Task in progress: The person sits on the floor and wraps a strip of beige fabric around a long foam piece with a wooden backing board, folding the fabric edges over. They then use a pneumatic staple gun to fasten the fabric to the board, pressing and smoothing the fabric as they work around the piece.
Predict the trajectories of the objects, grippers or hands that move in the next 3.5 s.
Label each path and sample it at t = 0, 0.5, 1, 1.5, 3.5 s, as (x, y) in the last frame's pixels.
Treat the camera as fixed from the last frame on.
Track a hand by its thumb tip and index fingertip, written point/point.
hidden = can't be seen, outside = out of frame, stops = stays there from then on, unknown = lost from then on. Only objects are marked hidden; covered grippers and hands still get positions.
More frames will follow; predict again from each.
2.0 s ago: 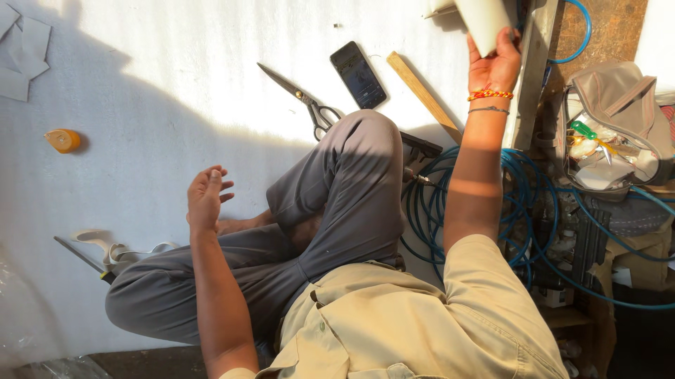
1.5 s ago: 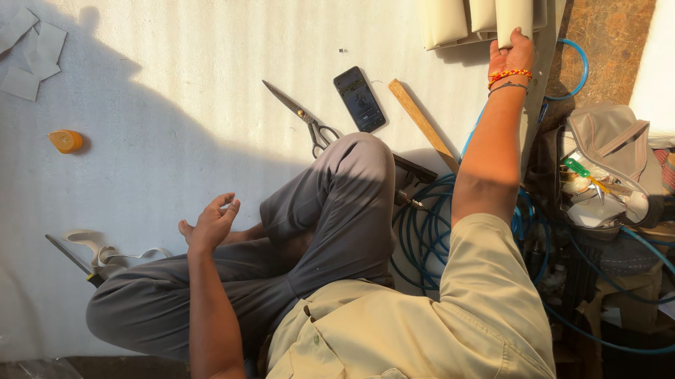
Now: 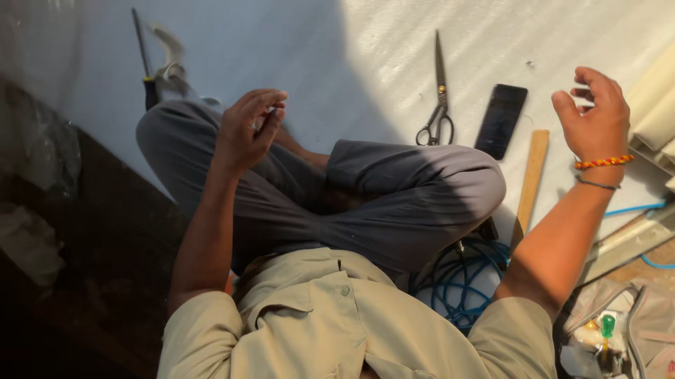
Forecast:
orange upholstered panel: hidden (254, 316) (248, 325) (236, 349) (218, 225)
left hand: (279, 111)/(282, 98) (221, 270)/(213, 265) (256, 284)/(246, 268) (236, 302)/(212, 296) (266, 344)/(246, 316)
right hand: (555, 101)/(576, 76) (453, 160)/(443, 135) (449, 166)/(440, 143) (464, 164)/(457, 141) (352, 130)/(352, 109)

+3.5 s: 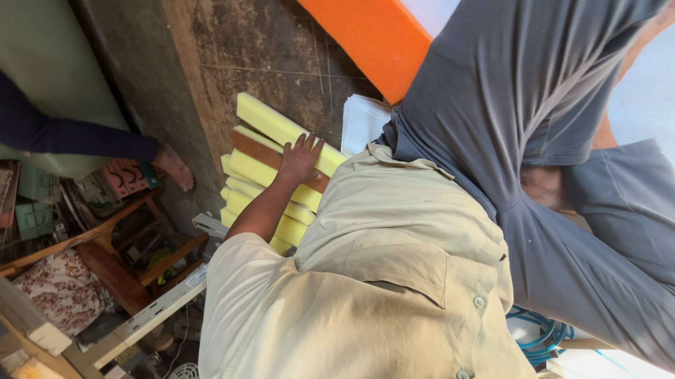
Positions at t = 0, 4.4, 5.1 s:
left hand: (318, 176)/(321, 140) (361, 131)/(359, 124) outside
right hand: (628, 103)/(664, 79) outside outside

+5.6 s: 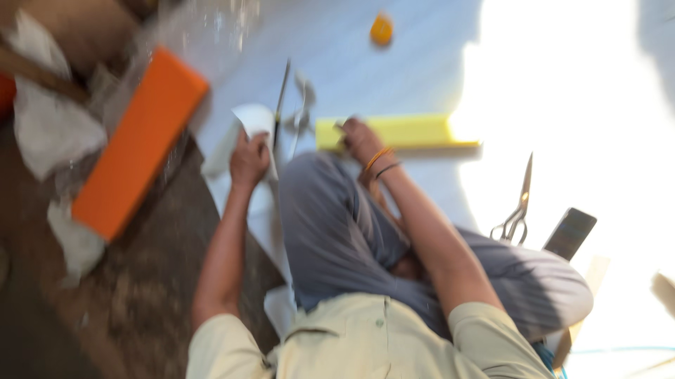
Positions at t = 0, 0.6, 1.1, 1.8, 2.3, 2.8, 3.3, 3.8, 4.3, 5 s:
beige fabric strip: (243, 137) (230, 151) (138, 144) (313, 77) (385, 127) (385, 119) (387, 125) (383, 125) stops
tangle of white fabric scraps: (299, 114) (267, 102) (191, 97) stops
left hand: (264, 145)/(267, 133) (245, 101)/(239, 99) (139, 161)/(117, 116) (149, 16)/(139, 18) (291, 112)/(293, 109) (288, 95)/(282, 111) (295, 99)/(289, 113) (294, 105)/(281, 107) (340, 144)/(343, 113) (317, 114)/(311, 87)
right hand: (343, 141)/(335, 125) (325, 75)/(336, 35) (358, 157)/(362, 130) (454, 137)/(457, 134) (483, 116)/(495, 115) (500, 105)/(503, 116) (492, 104)/(496, 118) (492, 111)/(502, 113) (376, 148)/(391, 116) (470, 128)/(489, 114)

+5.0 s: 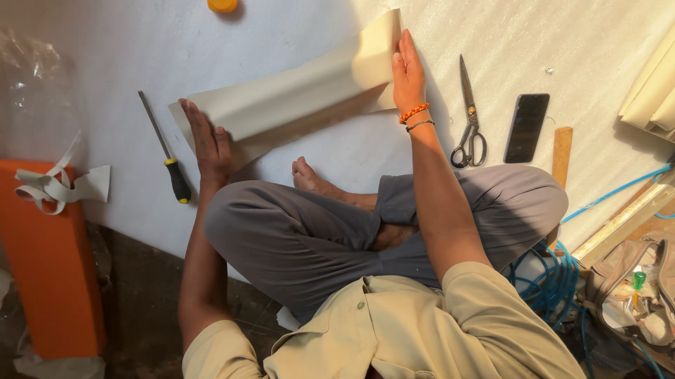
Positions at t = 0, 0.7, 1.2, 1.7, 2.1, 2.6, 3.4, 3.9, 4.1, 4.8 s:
yellow foam piece with wooden backing: hidden hidden (309, 111) (317, 131) (307, 115) (308, 112) (310, 119) (305, 117) (311, 115) (326, 103)
beige fabric strip: (297, 100) (290, 97) (300, 85) (306, 95) (298, 79) (297, 73) (294, 79) (287, 79) (289, 78) (292, 82)
left hand: (217, 122)/(190, 95) (199, 119)/(198, 116) (156, 125)/(187, 123) (214, 143)/(191, 135) (203, 130)/(201, 124) (191, 129)/(193, 130) (225, 123)/(199, 102) (379, 110)/(379, 59) (376, 105)/(385, 59) (384, 53)/(367, 23)
right hand: (394, 50)/(407, 21) (383, 49)/(391, 40) (417, 53)/(408, 47) (400, 75)/(406, 62) (392, 69)/(401, 65) (391, 66)/(405, 60) (385, 69)/(401, 61) (402, 53)/(405, 60) (407, 53)/(412, 57) (405, 63)/(413, 66)

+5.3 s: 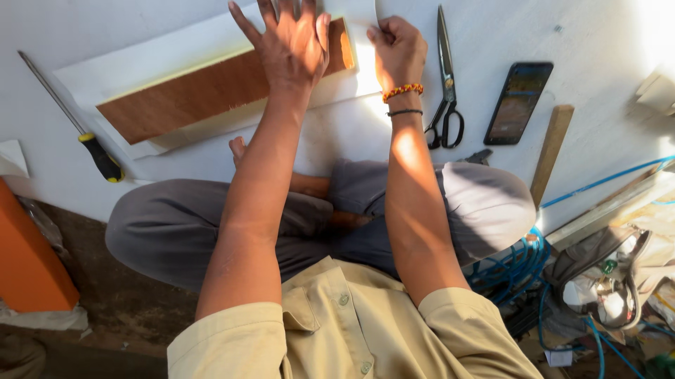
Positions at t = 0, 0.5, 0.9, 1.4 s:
beige fabric strip: (216, 44) (200, 39) (197, 45) (202, 42)
right hand: (369, 24)/(378, 25) (355, 30)/(369, 36) (340, 45)/(341, 42) (341, 50)/(355, 38)

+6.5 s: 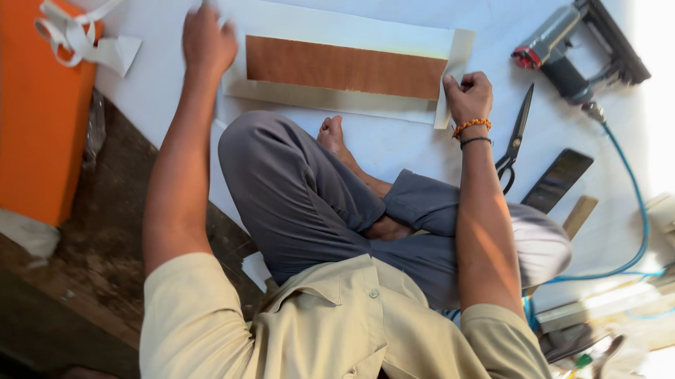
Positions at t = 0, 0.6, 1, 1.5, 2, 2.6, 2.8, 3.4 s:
yellow foam piece with wooden backing: (346, 66) (346, 68) (343, 68) (349, 64) (434, 107) (577, 180) (564, 164) (527, 120)
beige fabric strip: (346, 29) (349, 34) (345, 31) (360, 15) (576, 133) (545, 146) (532, 120) (498, 105)
right hand: (441, 67)/(459, 76) (443, 74)/(456, 83) (439, 77)/(448, 84) (419, 79)/(423, 89) (579, 146)/(549, 153) (632, 139)/(594, 135) (638, 108)/(599, 101) (560, 107)/(539, 106)

